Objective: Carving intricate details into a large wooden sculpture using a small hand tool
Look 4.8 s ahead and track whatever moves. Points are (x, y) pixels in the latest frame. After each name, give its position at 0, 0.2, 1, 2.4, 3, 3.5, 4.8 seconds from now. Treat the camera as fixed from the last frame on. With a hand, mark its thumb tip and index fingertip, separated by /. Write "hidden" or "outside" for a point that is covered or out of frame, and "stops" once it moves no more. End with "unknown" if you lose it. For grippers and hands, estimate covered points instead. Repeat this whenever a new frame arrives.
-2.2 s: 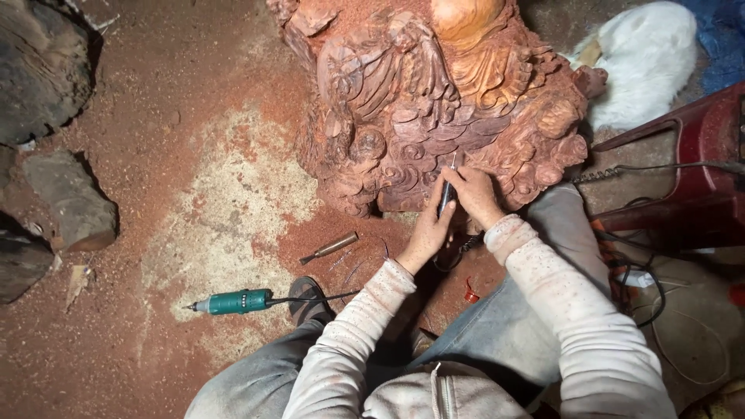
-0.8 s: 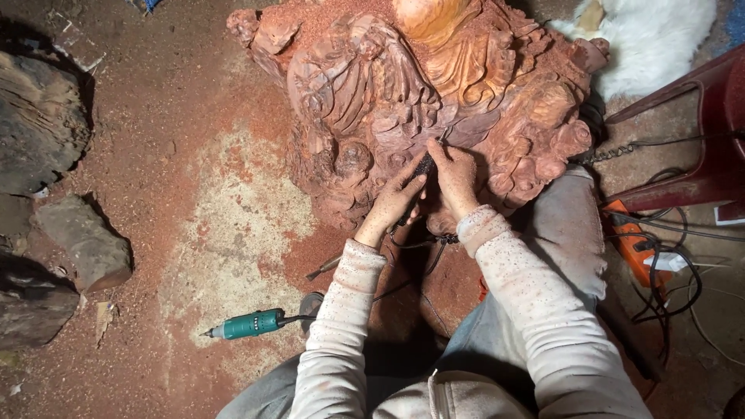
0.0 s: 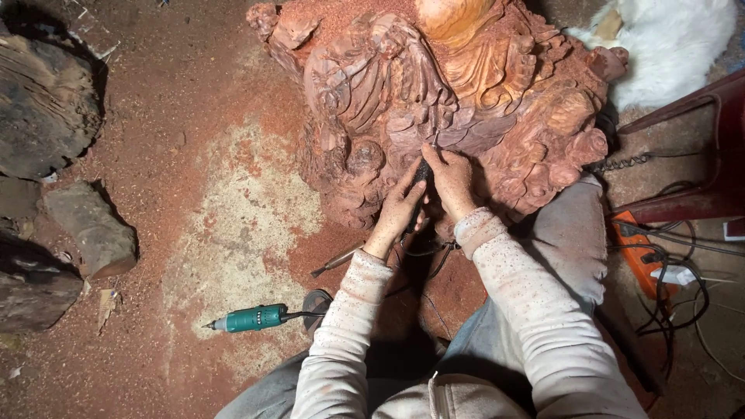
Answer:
black rotary carving handpiece: (421, 175) (426, 176) (425, 175) (426, 176) (427, 177) (430, 173) (404, 171)
left hand: (423, 181)/(420, 159) (427, 183)/(423, 160) (428, 186)/(420, 161) (430, 188)/(423, 162) (433, 189)/(427, 161) (426, 188)/(423, 161) (407, 185)/(409, 187)
right hand: (424, 149)/(425, 159) (427, 150)/(427, 162) (425, 148)/(423, 160) (425, 147)/(425, 155) (426, 149)/(425, 161) (435, 152)/(430, 152) (460, 180)/(448, 176)

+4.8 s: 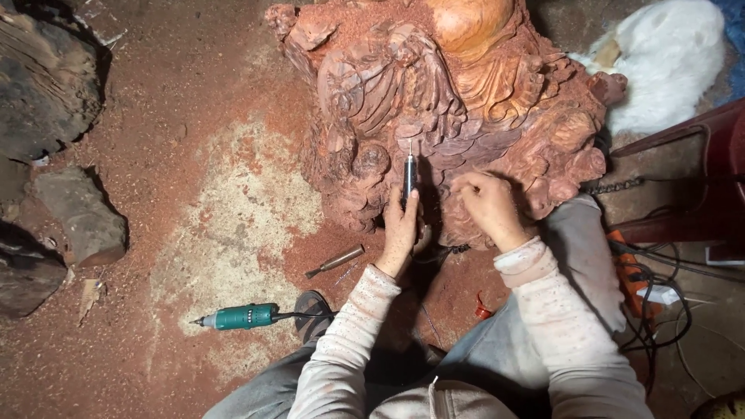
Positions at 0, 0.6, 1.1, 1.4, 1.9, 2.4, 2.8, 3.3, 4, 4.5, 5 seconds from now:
black rotary carving handpiece: (410, 179) (427, 181) (427, 174) (428, 172) (428, 172) (429, 176) (428, 179) (430, 178) (434, 173) (433, 177) (433, 180)
left hand: (411, 192)/(413, 195) (426, 190)/(431, 194) (429, 175)/(428, 167) (427, 174)/(429, 169) (430, 174)/(425, 165) (431, 180)/(433, 180) (431, 187)/(437, 191) (432, 186)/(438, 186) (434, 178)/(440, 179) (435, 181)/(442, 184) (437, 187)/(441, 187)
right hand: (465, 191)/(453, 186) (424, 159)/(421, 171) (427, 147)/(420, 160) (427, 145)/(421, 159) (426, 146)/(421, 159) (425, 149)/(422, 164) (424, 151)/(423, 165) (426, 152)/(424, 162) (431, 146)/(426, 159) (430, 150)/(426, 164) (431, 156)/(427, 167)

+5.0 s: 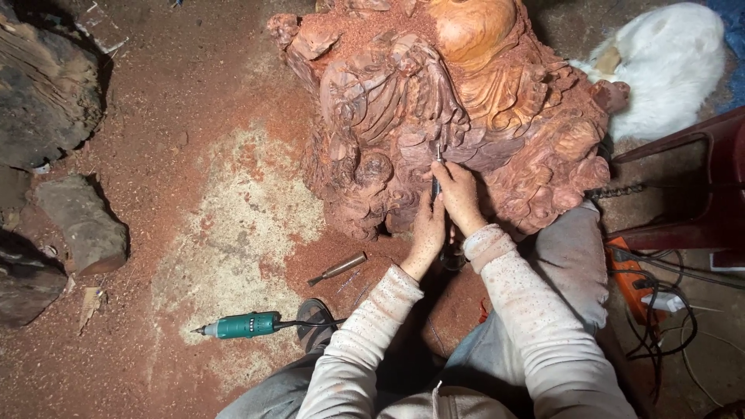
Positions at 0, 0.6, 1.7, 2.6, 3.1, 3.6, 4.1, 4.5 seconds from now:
black rotary carving handpiece: (436, 187) (435, 201) (383, 161) (389, 149) stops
left hand: (440, 194)/(445, 194) (435, 209)/(441, 205) (391, 177)/(393, 142) (393, 158)/(402, 125) (394, 156)/(403, 125) (393, 161)/(402, 128) stops
right hand: (434, 163)/(430, 174) (431, 176)/(429, 188) (396, 137)/(393, 139) (410, 126)/(402, 136) stops

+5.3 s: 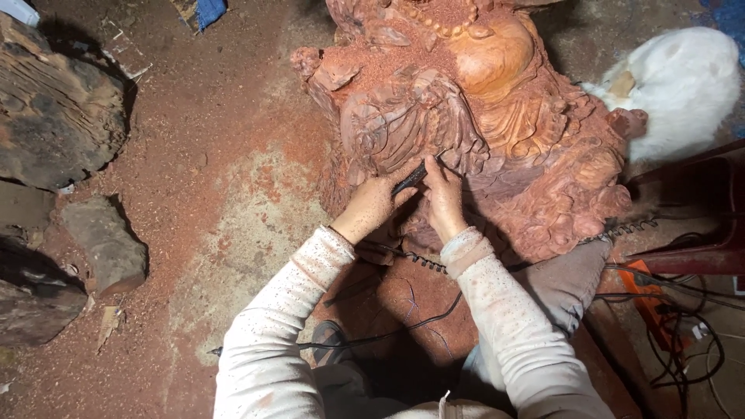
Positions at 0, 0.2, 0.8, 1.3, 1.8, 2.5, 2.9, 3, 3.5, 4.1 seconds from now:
black rotary carving handpiece: (411, 179) (412, 180) (411, 180) (416, 183) (418, 183) (420, 182) (419, 184) (422, 182) (421, 179) (425, 168)
left hand: (419, 190)/(422, 164) (421, 190)/(423, 165) (418, 190)/(424, 159) (429, 192)/(429, 159) (432, 191)/(432, 158) (432, 189)/(431, 156) (431, 192)/(429, 158) (432, 192)/(432, 157) (431, 189)/(431, 153) (433, 177)/(433, 143)
right hand: (432, 156)/(424, 160) (428, 155)/(421, 160) (428, 155)/(421, 159) (428, 156)/(423, 163) (427, 154)/(421, 164) (430, 153)/(423, 162) (429, 154)/(423, 163) (433, 152)/(426, 161) (433, 150)/(425, 159) (435, 141)/(430, 142)

